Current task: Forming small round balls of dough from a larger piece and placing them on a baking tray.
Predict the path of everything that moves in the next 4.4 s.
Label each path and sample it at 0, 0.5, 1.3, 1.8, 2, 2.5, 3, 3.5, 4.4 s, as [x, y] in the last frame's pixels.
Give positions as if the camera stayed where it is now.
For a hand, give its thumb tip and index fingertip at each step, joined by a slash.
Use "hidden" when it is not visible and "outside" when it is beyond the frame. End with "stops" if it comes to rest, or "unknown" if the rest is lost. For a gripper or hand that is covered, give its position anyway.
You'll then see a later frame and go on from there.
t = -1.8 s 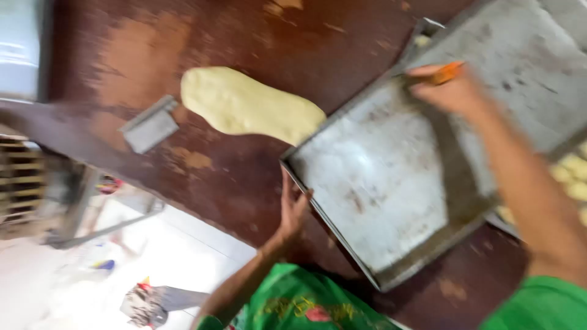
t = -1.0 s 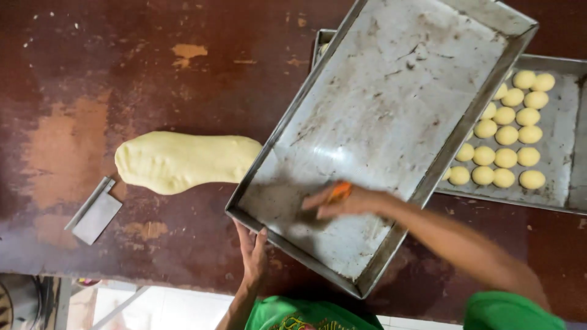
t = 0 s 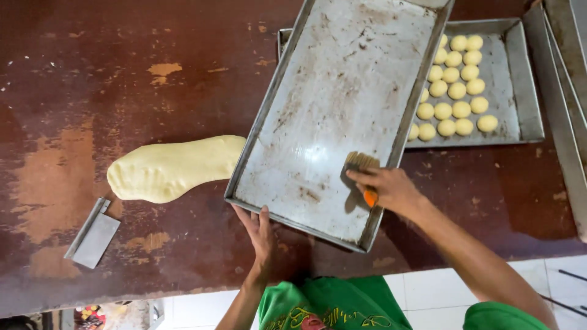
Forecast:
large metal baking tray: [339, 105] [342, 107] [361, 113] [357, 125] [241, 212] stops
orange-handled pastry brush: [361, 177] [459, 233] [435, 253] stops
metal dough scraper: [94, 236] [94, 236] [94, 236] [94, 236] [94, 236] [91, 238] [191, 216] [258, 195] [231, 169]
left hand: [264, 209]/[231, 199] [240, 183]/[215, 171] [303, 196]/[297, 164] [274, 216]/[274, 201] [185, 223]/[180, 217] [105, 240]/[68, 231] [180, 222]/[183, 226] [241, 234]/[245, 220] [239, 209]/[239, 203]
right hand: [358, 187]/[348, 176] [494, 198]/[470, 200] [483, 190]/[449, 186] [470, 201]/[480, 192] [330, 200]/[329, 192] [172, 256]/[172, 245] [203, 246]/[200, 243] [274, 189]/[277, 178] [234, 172]/[238, 162]

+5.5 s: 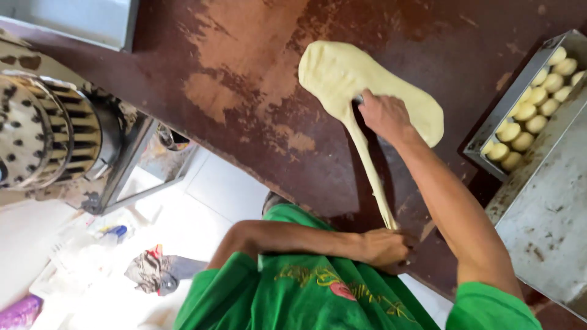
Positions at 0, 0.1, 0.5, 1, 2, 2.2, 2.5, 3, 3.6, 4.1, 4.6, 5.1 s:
metal dough scraper: [360, 99] [364, 118] [384, 128] [333, 104] [302, 92] [292, 83] [336, 78] [346, 80] stops
strip of dough: [370, 170] [370, 176] [366, 177] [341, 164] [338, 170] [338, 170] [316, 163] [306, 156] [320, 164] [331, 147] [314, 161] [328, 140]
left hand: [398, 262]/[397, 256] [387, 263]/[394, 259] [363, 154]/[361, 136] [360, 194]/[355, 184] [317, 135]/[316, 129] [310, 140]/[308, 134] [247, 120]/[243, 117] [316, 174]/[330, 161] [342, 220]/[351, 190] [356, 171]/[362, 156] [331, 185]/[338, 179] [369, 148]/[379, 139]
right hand: [360, 110]/[367, 104] [369, 126]/[375, 119] [383, 136]/[393, 129] [336, 113]/[343, 106] [305, 97]/[314, 89] [293, 91]/[302, 78] [334, 61]/[358, 33] [339, 219]/[349, 206] [340, 217]/[360, 198] [376, 185]/[402, 178] [362, 207]/[369, 194] [394, 170]/[419, 167]

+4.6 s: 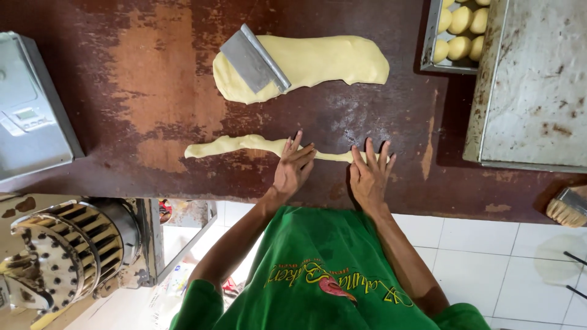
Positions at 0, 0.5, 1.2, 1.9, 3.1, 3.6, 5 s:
strip of dough: [280, 147] [282, 118] [247, 129] [266, 131] [338, 133] [355, 132] [342, 136]
small dough ball: hidden hidden [346, 145] hidden [420, 172] [410, 164] [401, 168]
small dough ball: hidden hidden [293, 152] [290, 160] hidden [305, 147] [254, 158]
left hand: [310, 160]/[314, 150] [328, 103]/[332, 88] [306, 151]/[305, 146] [298, 165]/[296, 151] [446, 147]/[476, 121] [310, 150]/[309, 141] [253, 156]/[252, 147]
right hand: [353, 164]/[353, 148] [363, 112]/[388, 93] [333, 142]/[334, 137] [335, 137]/[335, 118] [416, 159]/[433, 152] [404, 155]/[415, 143] [395, 159]/[399, 152]

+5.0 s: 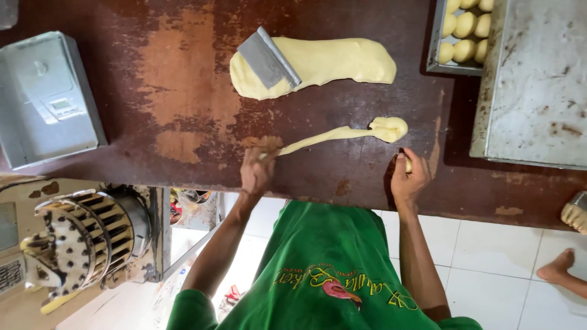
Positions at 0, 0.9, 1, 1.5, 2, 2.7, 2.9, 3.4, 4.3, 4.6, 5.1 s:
strip of dough: [349, 134] [353, 129] [353, 129] [353, 129] [353, 129] [374, 103] [373, 80] [375, 84] stops
small dough ball: [407, 165] [390, 192] [402, 189] hidden hidden [420, 122] hidden hidden hidden hidden hidden
small dough ball: [263, 156] [251, 178] [257, 163] hidden hidden hidden hidden hidden hidden hidden hidden
left hand: [263, 153]/[262, 145] [270, 177]/[261, 169] [272, 170]/[264, 155] [295, 160]/[287, 145] [292, 182]/[293, 173] [326, 103]/[326, 95] [336, 111]/[326, 88] [343, 164]/[346, 146] [322, 175]/[323, 165] [312, 159]/[311, 152] [304, 177]/[305, 170]
right hand: [401, 156]/[406, 149] [385, 204]/[387, 196] [402, 180]/[409, 177] [388, 151]/[395, 148] [373, 178]/[380, 170] [422, 106]/[429, 98] [407, 110]/[443, 83] [355, 150]/[369, 133] [345, 168]/[348, 164] [348, 132]/[354, 126] [360, 160]/[362, 154]

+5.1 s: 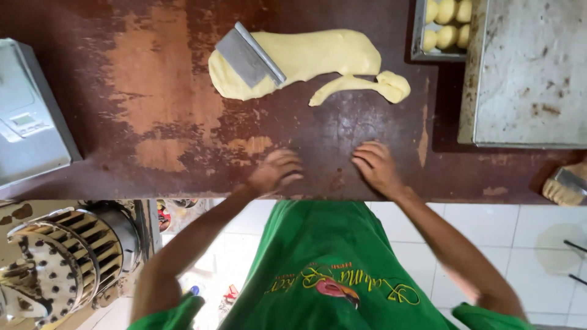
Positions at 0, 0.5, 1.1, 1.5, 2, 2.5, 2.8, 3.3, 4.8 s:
strip of dough: [361, 84] [361, 84] [361, 84] [361, 84] [361, 84] [361, 84] [361, 84] [361, 84] [370, 106]
small dough ball: hidden [387, 160] [400, 142] [544, 97] [503, 105] stops
small dough ball: hidden [285, 167] [297, 143] [297, 143] [297, 143] [297, 143] [297, 143] [297, 143] [337, 148]
left hand: [300, 180]/[300, 173] [292, 175]/[289, 157] [293, 157]/[270, 128] [285, 151]/[268, 129] [284, 151]/[267, 130] [284, 150]/[267, 130] [283, 151]/[267, 131] [284, 154]/[272, 136] [329, 154]/[333, 144]
right hand: [355, 161]/[357, 155] [379, 169]/[376, 160] [397, 147]/[403, 130] [540, 105]/[561, 84] [557, 130]/[586, 103] [578, 151]/outside [569, 143]/[579, 135] [562, 145]/[580, 135] [336, 148]/[335, 145]

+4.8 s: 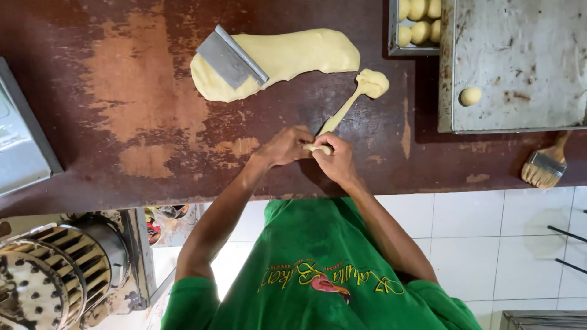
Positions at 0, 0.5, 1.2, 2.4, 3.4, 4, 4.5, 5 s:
strip of dough: [349, 105] [347, 94] [338, 99] stops
small dough ball: [471, 96] [471, 96] [493, 116] hidden hidden hidden hidden hidden
small dough ball: [318, 148] [379, 174] [405, 182] hidden hidden hidden hidden hidden
left hand: [312, 155]/[315, 144] [325, 109]/[319, 78] [494, 131]/[483, 114] [280, 151]/[281, 133] [284, 183]/[285, 172] [270, 150]/[269, 140] [287, 150]/[285, 140] [271, 163]/[278, 164]
right hand: [317, 149]/[317, 146] [386, 143]/[380, 167] [419, 170]/[406, 174] [316, 143]/[320, 134] [323, 162]/[326, 154] [333, 132]/[337, 128] [323, 131]/[326, 125] [324, 145]/[329, 143]

